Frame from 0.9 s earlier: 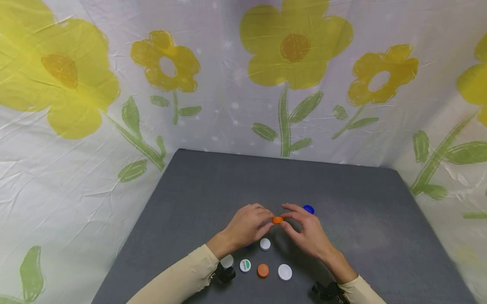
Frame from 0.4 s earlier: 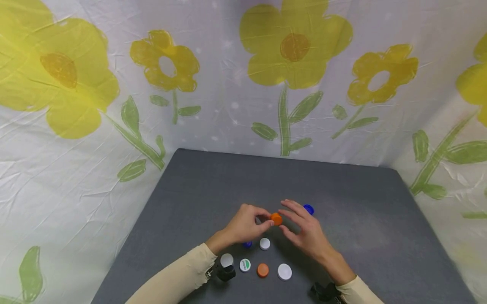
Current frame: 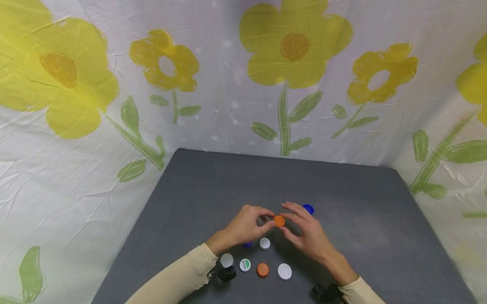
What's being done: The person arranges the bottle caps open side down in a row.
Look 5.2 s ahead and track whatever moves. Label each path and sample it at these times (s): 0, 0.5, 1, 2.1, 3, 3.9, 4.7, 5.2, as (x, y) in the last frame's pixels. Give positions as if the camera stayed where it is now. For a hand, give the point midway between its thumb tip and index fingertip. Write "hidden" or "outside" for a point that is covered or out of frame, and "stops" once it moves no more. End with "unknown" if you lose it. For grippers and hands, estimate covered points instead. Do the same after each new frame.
orange bottle cap: (279, 221) (284, 226) (283, 237) (283, 246) stops
left hand: (271, 221) (276, 226) (275, 239) (272, 246) (278, 217) (295, 205) (298, 210) (299, 211)
right hand: (276, 222) (281, 228) (281, 238) (281, 246) (296, 217) (308, 206) (308, 211) (306, 211)

